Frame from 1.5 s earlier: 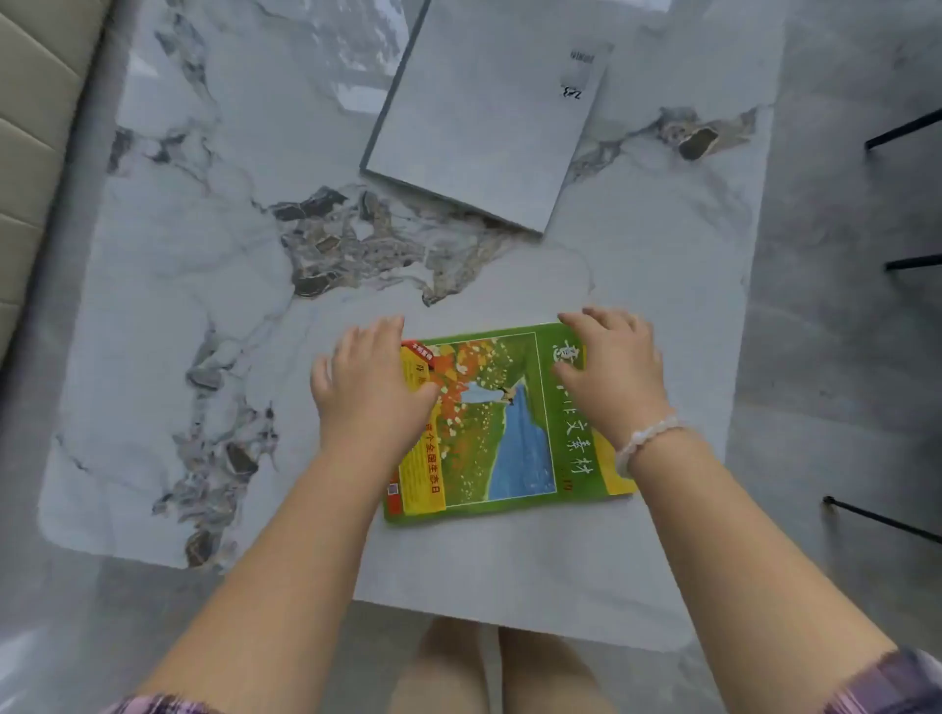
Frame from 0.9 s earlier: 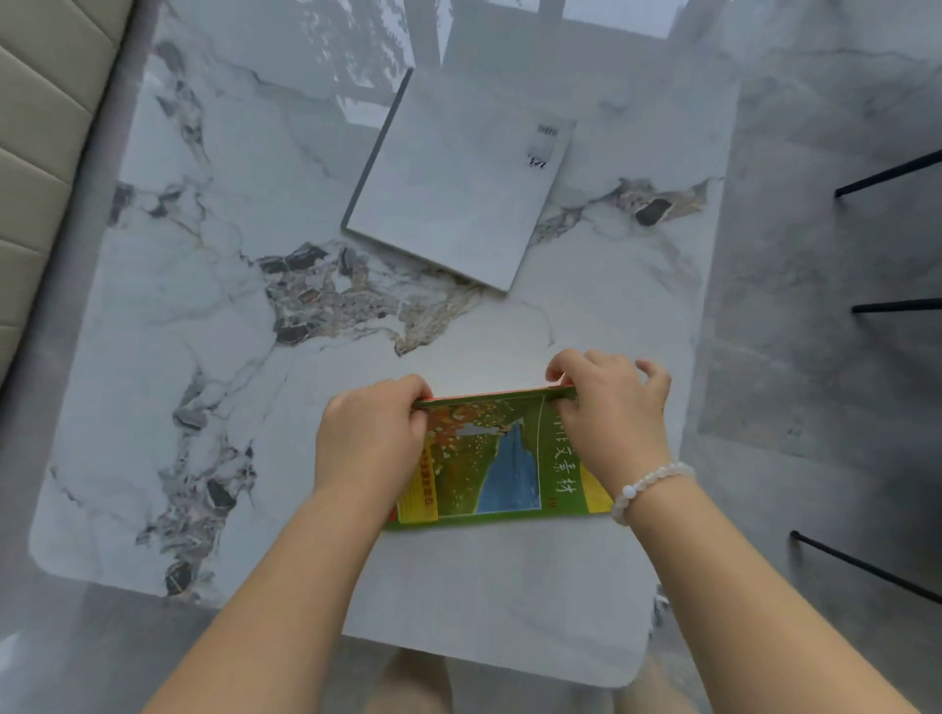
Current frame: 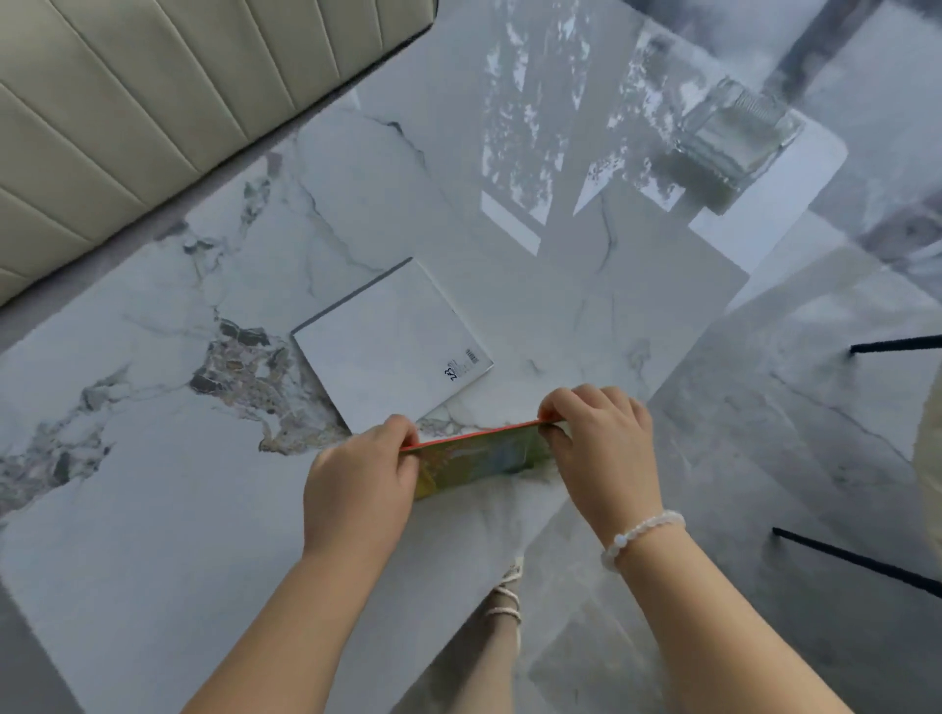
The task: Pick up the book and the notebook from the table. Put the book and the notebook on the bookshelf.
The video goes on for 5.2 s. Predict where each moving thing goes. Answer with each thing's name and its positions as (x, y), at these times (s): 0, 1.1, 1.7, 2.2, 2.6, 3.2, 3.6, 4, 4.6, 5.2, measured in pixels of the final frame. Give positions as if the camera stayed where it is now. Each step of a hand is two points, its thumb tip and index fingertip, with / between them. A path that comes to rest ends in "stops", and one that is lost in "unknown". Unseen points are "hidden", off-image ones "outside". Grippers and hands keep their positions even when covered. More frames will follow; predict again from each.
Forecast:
green illustrated book: (483, 458) (400, 340) (395, 288) outside hidden hidden hidden hidden hidden hidden
white notebook with cartoon cover: (391, 347) (391, 347) (405, 334) hidden hidden hidden hidden hidden hidden hidden
left hand: (405, 452)/(412, 443) (343, 327)/(319, 294) (341, 247)/(341, 249) outside unknown
right hand: (552, 430)/(548, 426) (416, 284)/(396, 271) (429, 231)/(415, 233) outside unknown

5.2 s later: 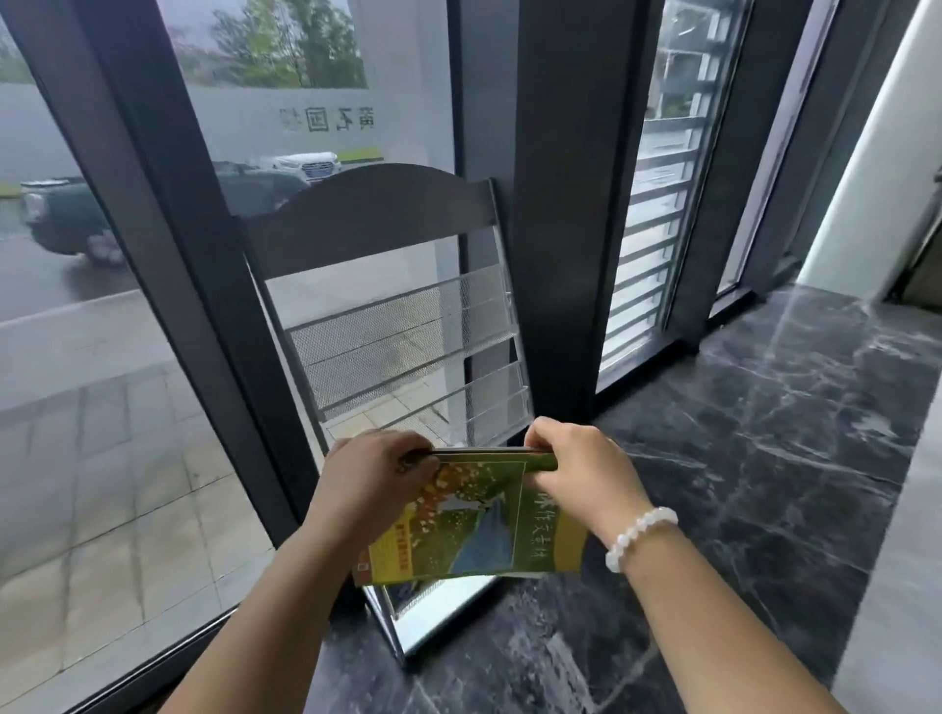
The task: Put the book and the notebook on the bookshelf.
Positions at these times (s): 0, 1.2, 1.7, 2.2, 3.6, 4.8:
green illustrated book: (474, 518) (433, 285) (444, 283) (443, 278) (452, 243) (451, 229)
white notebook with cartoon cover: hidden hidden (384, 262) (362, 257) (379, 287) (394, 290)
left hand: (438, 450)/(436, 446) (395, 271)/(399, 268) (338, 282)/(341, 280) (322, 300)/(320, 296) (420, 240)/(413, 228) (379, 297)/(377, 288)
right hand: (529, 469)/(529, 459) (455, 272)/(441, 252) (445, 259)/(440, 255) (443, 256)/(440, 251) (450, 223)/(446, 223) (456, 208)/(446, 203)

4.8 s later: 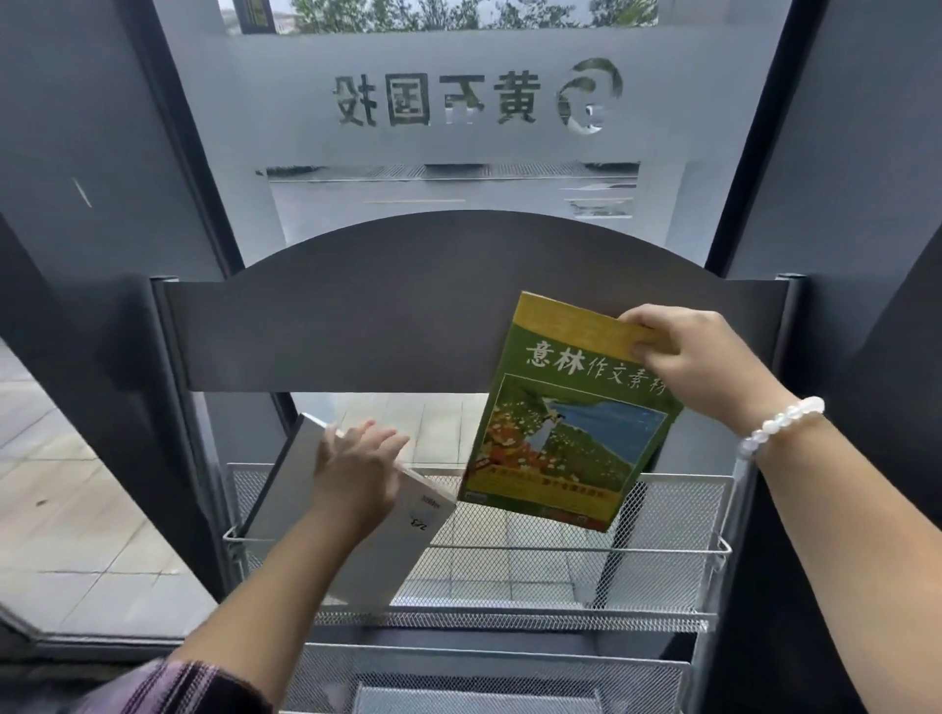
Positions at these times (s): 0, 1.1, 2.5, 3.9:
green illustrated book: (571, 415) (522, 522) (410, 684) (410, 684)
white notebook with cartoon cover: (350, 523) (344, 536) (311, 563) (263, 493)
left hand: (389, 470)/(406, 444) (345, 472)/(350, 473) (397, 636)/(424, 584) (282, 428)/(305, 416)
right hand: (634, 346)/(611, 327) (549, 449)/(532, 416) (556, 434)/(546, 416) (386, 425)/(378, 424)

